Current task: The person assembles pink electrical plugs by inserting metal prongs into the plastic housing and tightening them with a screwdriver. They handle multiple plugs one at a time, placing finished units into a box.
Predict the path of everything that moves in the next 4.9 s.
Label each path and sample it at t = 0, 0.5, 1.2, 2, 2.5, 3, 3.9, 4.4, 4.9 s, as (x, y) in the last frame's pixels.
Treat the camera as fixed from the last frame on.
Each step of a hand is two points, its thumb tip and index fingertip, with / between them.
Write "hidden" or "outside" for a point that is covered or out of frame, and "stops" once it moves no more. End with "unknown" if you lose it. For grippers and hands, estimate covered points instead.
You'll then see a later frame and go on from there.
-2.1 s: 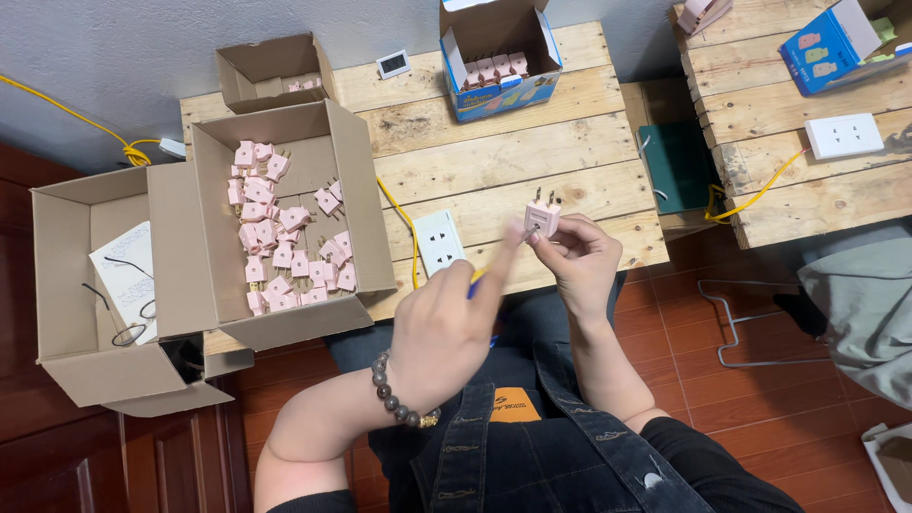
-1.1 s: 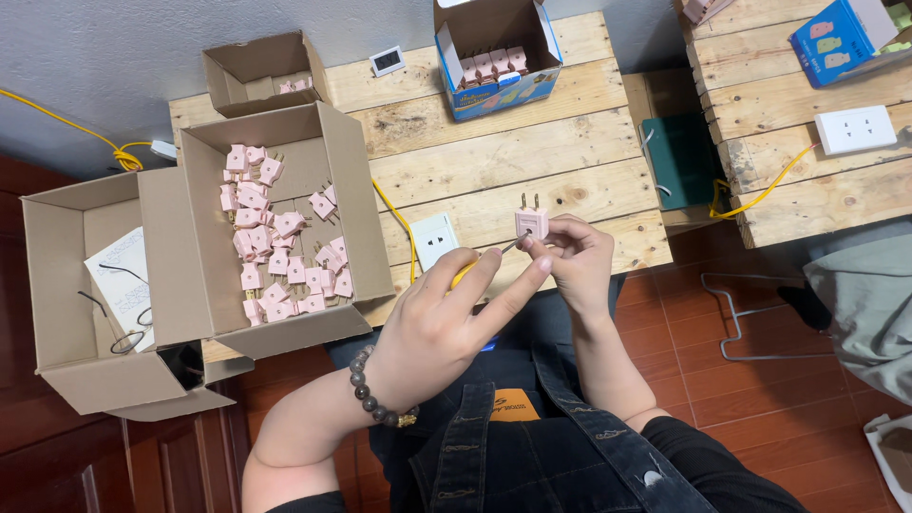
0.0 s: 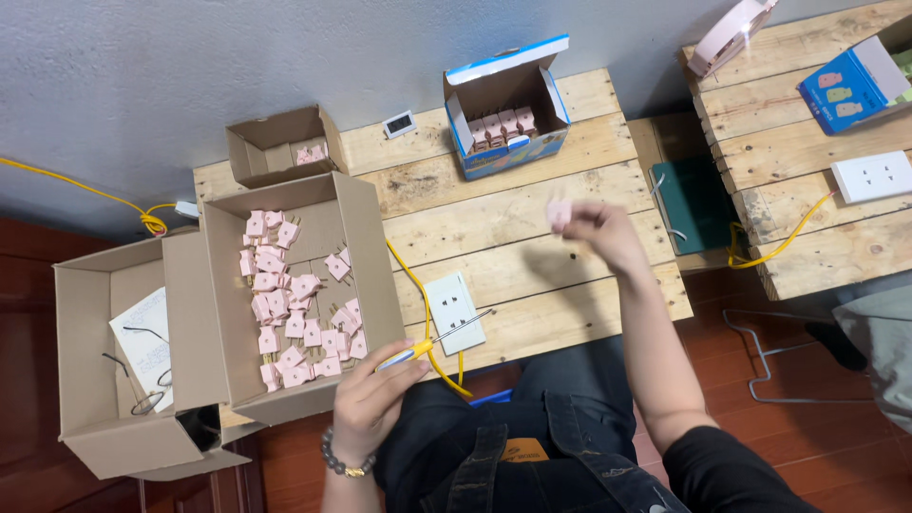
pink two-prong plug: (559, 212) (540, 86) (554, 82) hidden hidden hidden (596, 191) stops
yellow and blue screwdriver: (420, 348) (451, 350) (449, 340) (432, 341) (430, 340) (430, 339) (441, 341) (419, 342) hidden
left hand: (406, 376)/(424, 366) (443, 368)/(455, 359) (440, 356)/(452, 347) (427, 358)/(436, 346) (424, 356)/(433, 344) (424, 354)/(433, 343) (436, 357)/(442, 343) (411, 341)/(401, 323) (316, 258)/(325, 250)
right hand: (556, 231)/(556, 215) (540, 111)/(538, 108) (556, 106)/(583, 120) (558, 99)/(550, 101) (544, 126)/(543, 124) (548, 122)/(544, 125) (589, 240)/(576, 242) (580, 302)/(573, 297) (564, 298)/(556, 292)

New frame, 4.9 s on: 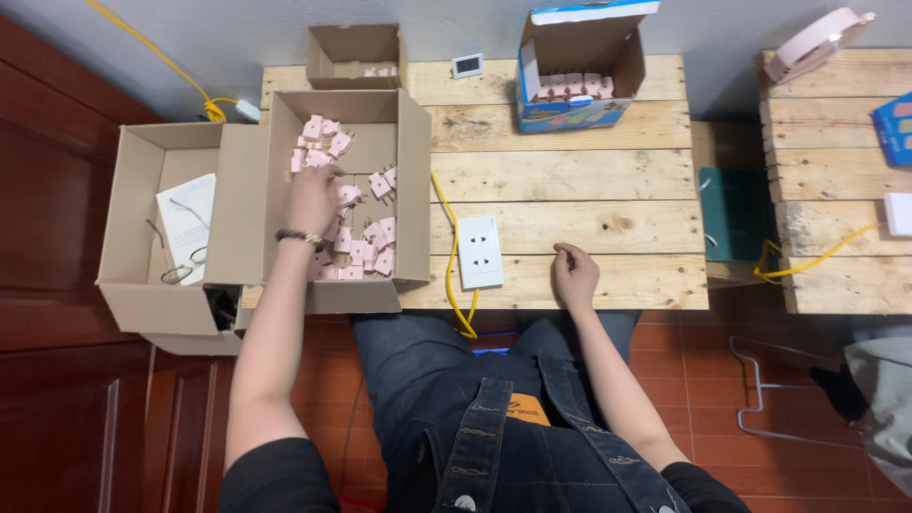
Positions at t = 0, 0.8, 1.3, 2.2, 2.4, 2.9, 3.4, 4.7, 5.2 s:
yellow and blue screwdriver: hidden hidden (486, 269) (523, 267) (505, 262) (494, 308) (518, 307) (526, 267) (523, 263)
pink two-prong plug: hidden (378, 242) (559, 249) (568, 239) (571, 241) (554, 250) (556, 252) (581, 238) (570, 236)
left hand: (335, 180)/(344, 175) (402, 259)/(378, 244) (503, 283)/(492, 236) (535, 268)/(529, 259) (520, 263)/(520, 252) (504, 316)/(491, 301) (525, 318)/(524, 307) (533, 273)/(497, 283) (536, 273)/(498, 269)
right hand: (560, 251)/(554, 245) (518, 265)/(525, 238) (547, 255)/(555, 235) (582, 243)/(560, 234) (584, 244)/(563, 235) (566, 252)/(548, 238) (566, 254)/(552, 237) (584, 241)/(587, 219) (571, 244)/(577, 222)

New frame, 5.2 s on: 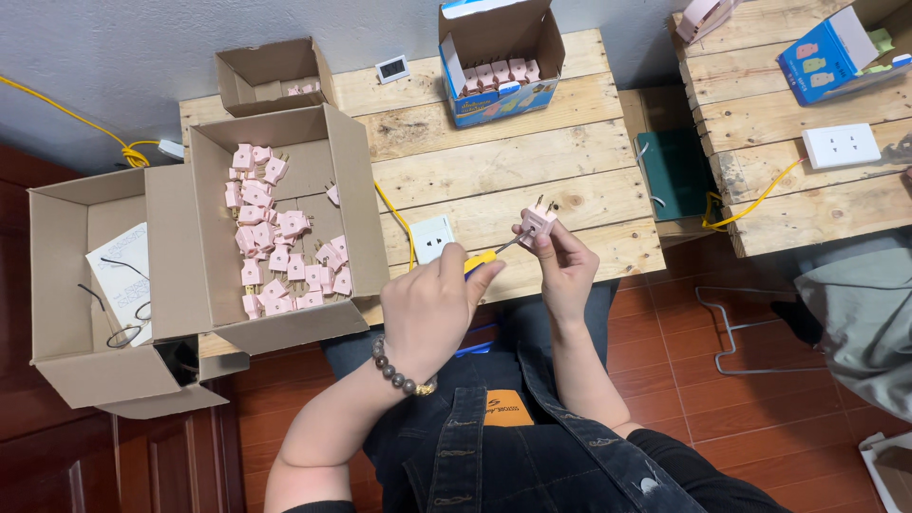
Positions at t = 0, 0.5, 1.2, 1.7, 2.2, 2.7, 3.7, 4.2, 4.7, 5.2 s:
yellow and blue screwdriver: (484, 258) (490, 262) (495, 272) (486, 260) (473, 256) (462, 267) (468, 271) (467, 265) stops
pink two-prong plug: (536, 224) (547, 221) (530, 223) (535, 220) (525, 222) (514, 229) stops
left hand: (498, 267)/(459, 265) (504, 272)/(471, 253) (501, 293)/(489, 276) (496, 274)/(473, 261) (488, 262)/(452, 267) (487, 261)/(450, 271) (494, 270)/(460, 275) (484, 266)/(452, 267) (485, 268)/(451, 274) (494, 261)/(459, 268)
right hand: (537, 233)/(542, 209) (549, 226)/(550, 203) (535, 230)/(535, 206) (541, 224)/(537, 203) (531, 227)/(527, 205) (519, 231)/(515, 211) stops

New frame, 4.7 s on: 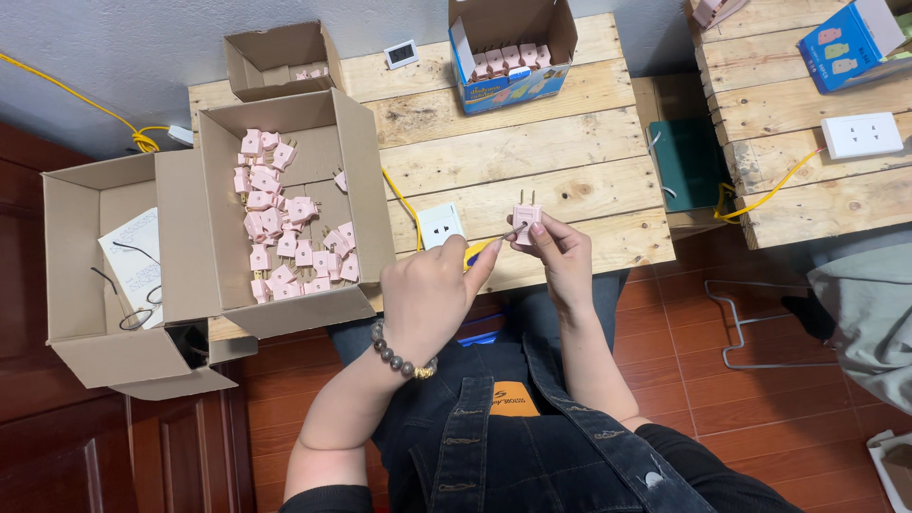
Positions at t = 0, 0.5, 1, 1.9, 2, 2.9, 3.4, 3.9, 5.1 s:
yellow and blue screwdriver: (476, 249) (478, 247) (463, 212) (465, 234) (464, 234) (459, 190) (454, 182) (453, 178) hidden
pink two-prong plug: (526, 222) (521, 220) (513, 202) (510, 197) (500, 194) (498, 185) (513, 198) (516, 189) (512, 197)
left hand: (494, 252)/(460, 258) (503, 245)/(468, 252) (481, 207)/(477, 197) (473, 234)/(465, 224) (471, 236)/(463, 227) (469, 185)/(467, 184) (514, 214)/(510, 184) (515, 206)/(510, 175) (470, 215)/(462, 185)
right hand: (532, 222)/(527, 204) (529, 220)/(522, 204) (522, 201)/(508, 198) (517, 197)/(505, 197) (508, 192)/(495, 193) (505, 182)/(493, 185) (519, 196)/(514, 199) (545, 188)/(540, 182) (577, 182)/(575, 176)

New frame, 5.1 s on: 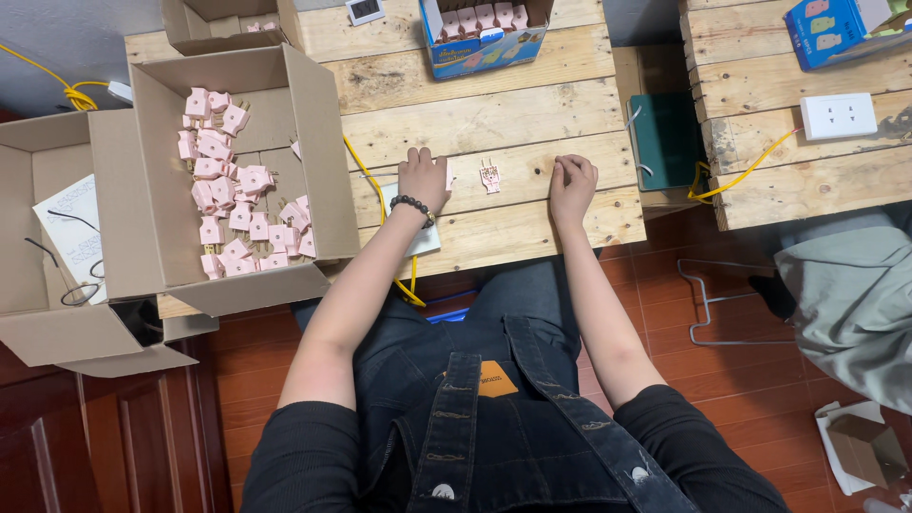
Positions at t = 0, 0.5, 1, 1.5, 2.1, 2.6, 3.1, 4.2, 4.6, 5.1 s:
yellow and blue screwdriver: hidden (408, 232) (428, 253) (452, 249) (453, 258) (430, 240) (437, 244) (359, 279) (415, 312) (435, 299)
pink two-prong plug: (490, 178) (493, 183) (489, 190) (481, 226) (483, 230) (486, 248) (488, 252) (498, 243) (499, 237) (503, 234)
left hand: (447, 195)/(439, 163) (419, 222)/(420, 208) (450, 250)/(447, 231) (474, 246)/(470, 204) (482, 266)/(478, 217) (465, 236)/(471, 233) (464, 235)/(469, 240) (394, 273)/(377, 249) (422, 326)/(424, 311) (444, 314)/(429, 292)
right hand: (557, 163)/(555, 158) (481, 195)/(504, 180) (481, 201)/(500, 188) (468, 240)/(491, 219) (478, 237)/(486, 212) (481, 258)/(488, 230) (485, 266)/(488, 234) (495, 250)/(499, 227) (493, 243)/(505, 224) (496, 239)/(511, 224)

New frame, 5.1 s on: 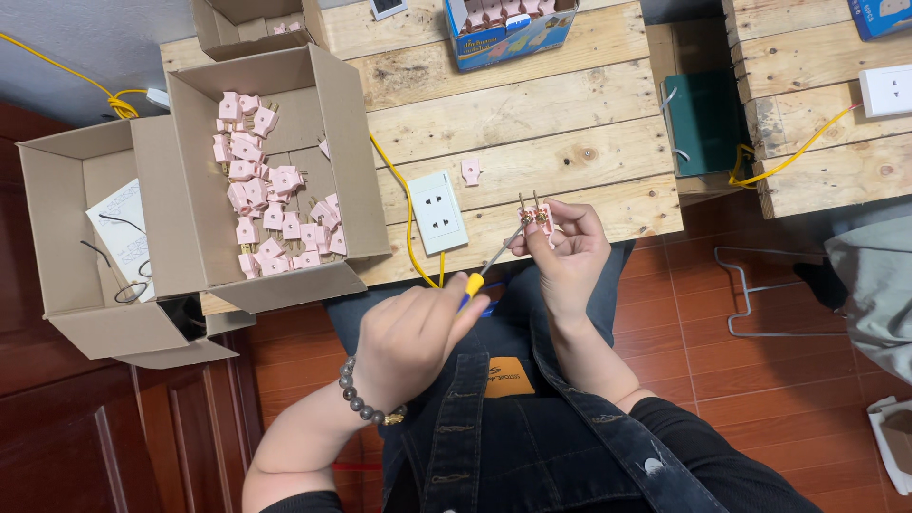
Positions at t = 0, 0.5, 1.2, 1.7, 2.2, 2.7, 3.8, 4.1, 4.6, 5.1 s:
yellow and blue screwdriver: (472, 286) (481, 275) (468, 271) (486, 273) (475, 261) (481, 270) (465, 263) (476, 263) (492, 273) (494, 270)
left hand: (481, 301)/(465, 279) (476, 296)/(481, 270) (478, 283)/(453, 267) (501, 286)/(481, 264) (481, 282)/(463, 257) (486, 287)/(475, 253) (472, 279)/(450, 261) (486, 281)/(470, 260) (485, 290)/(496, 283) (500, 288)/(483, 277)

